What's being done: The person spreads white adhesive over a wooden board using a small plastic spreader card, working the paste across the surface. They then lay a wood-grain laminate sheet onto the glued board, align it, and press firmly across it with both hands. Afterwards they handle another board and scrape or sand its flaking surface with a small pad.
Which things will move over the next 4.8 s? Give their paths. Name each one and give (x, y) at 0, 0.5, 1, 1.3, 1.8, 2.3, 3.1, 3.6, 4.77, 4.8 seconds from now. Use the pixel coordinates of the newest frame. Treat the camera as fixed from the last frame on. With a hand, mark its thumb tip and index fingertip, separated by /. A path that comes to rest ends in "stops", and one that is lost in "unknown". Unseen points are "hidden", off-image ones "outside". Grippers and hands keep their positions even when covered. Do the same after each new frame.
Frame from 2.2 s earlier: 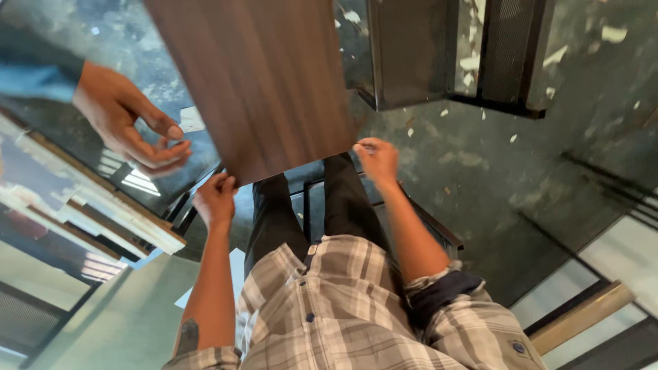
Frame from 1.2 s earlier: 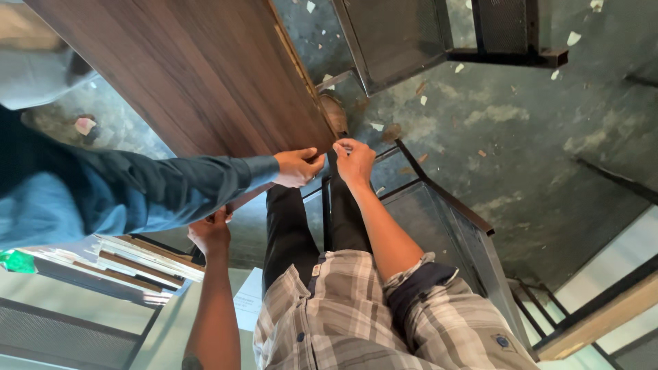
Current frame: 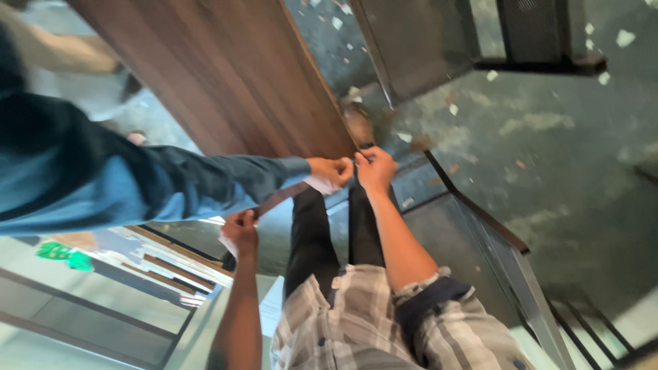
dark wood-grain laminate sheet: (216, 67) (217, 62) (210, 57) (211, 59) (229, 63) (208, 32) (202, 28) (213, 36) outside (177, 0)
left hand: (250, 201)/(248, 203) (252, 199)/(249, 197) (251, 202)/(249, 201) (250, 202)/(249, 202) (250, 203)/(248, 200) (249, 205)/(248, 205) (249, 205)/(246, 203) (250, 205)/(246, 203) (265, 197)/(245, 187) (265, 197)/(246, 187)
right hand: (354, 144)/(359, 144) (354, 142)/(360, 142) (353, 142)/(358, 142) (353, 143)/(359, 140) (360, 133)/(360, 122) (310, 62)/(317, 50) (314, 65)/(318, 56) (341, 79)/(343, 71) (350, 145)/(349, 139) (350, 143)/(349, 138)

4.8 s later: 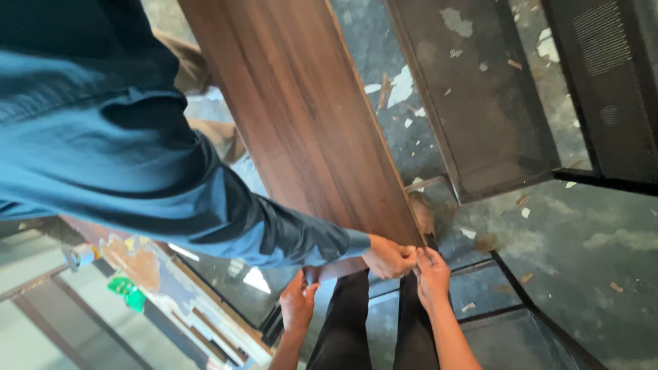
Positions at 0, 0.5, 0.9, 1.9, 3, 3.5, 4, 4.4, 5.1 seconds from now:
dark wood-grain laminate sheet: (290, 103) (295, 114) (299, 116) (303, 122) (314, 136) (303, 116) (308, 123) stops
right hand: (418, 240)/(417, 233) (420, 240)/(419, 233) (420, 239)/(418, 233) (420, 242)/(417, 231) (358, 91)/(337, 67) (403, 135)/(406, 126) (429, 252)/(427, 238) (425, 251)/(426, 236) (423, 250)/(426, 238)

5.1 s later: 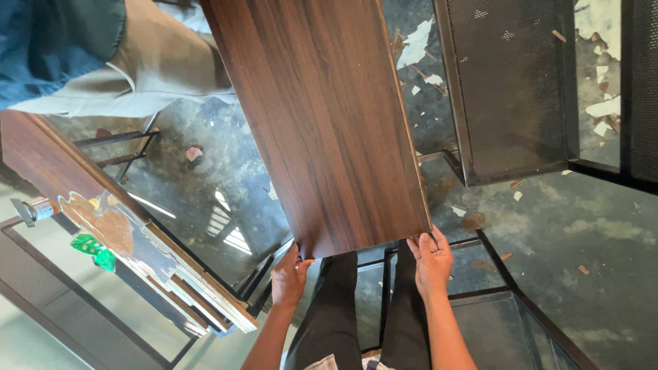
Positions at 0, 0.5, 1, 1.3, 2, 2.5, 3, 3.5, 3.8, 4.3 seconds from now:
dark wood-grain laminate sheet: (317, 77) (334, 127) (341, 154) (308, 62) (322, 124) stops
left hand: (314, 256)/(300, 246) (311, 261)/(297, 253) (311, 264)/(292, 248) (315, 261)/(292, 235) (310, 236)/(303, 221) (350, 211)/(333, 180) (379, 239)/(379, 203) (409, 243)/(390, 194) (415, 237)/(390, 188) (305, 225)/(279, 220)
right hand: (424, 229)/(427, 216) (422, 230)/(429, 218) (426, 227)/(430, 218) (437, 222)/(424, 210) (367, 226)/(366, 213) (372, 219)/(395, 190) (387, 224)/(411, 195) (428, 234)/(435, 219) (420, 226)/(426, 214) (441, 229)/(435, 219)

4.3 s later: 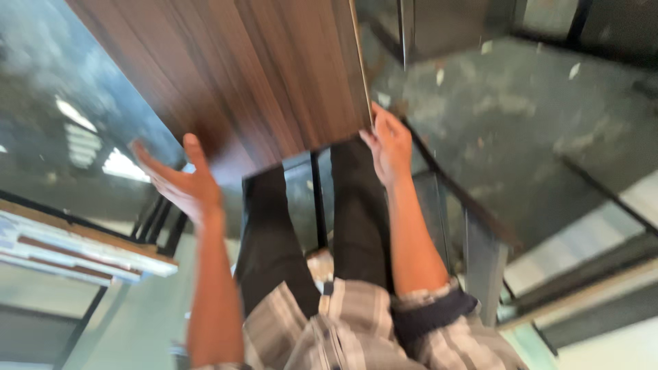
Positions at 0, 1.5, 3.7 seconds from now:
left hand: (210, 129)/(167, 127) (243, 167)/(229, 152) outside
right hand: (382, 115)/(373, 103) (318, 134)/(309, 134) outside

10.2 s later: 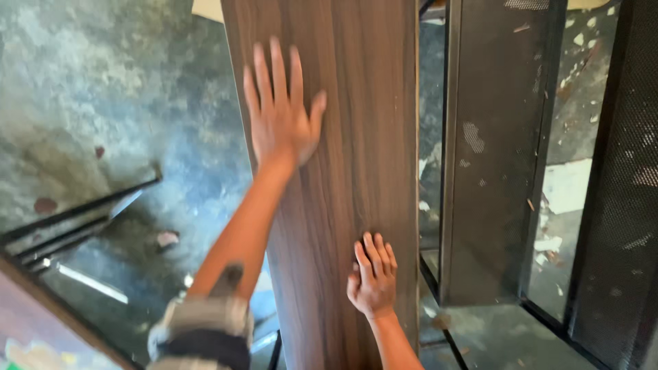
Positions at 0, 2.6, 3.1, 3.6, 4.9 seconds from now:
left hand: (324, 98)/(297, 53) (326, 197)/(308, 168) unknown

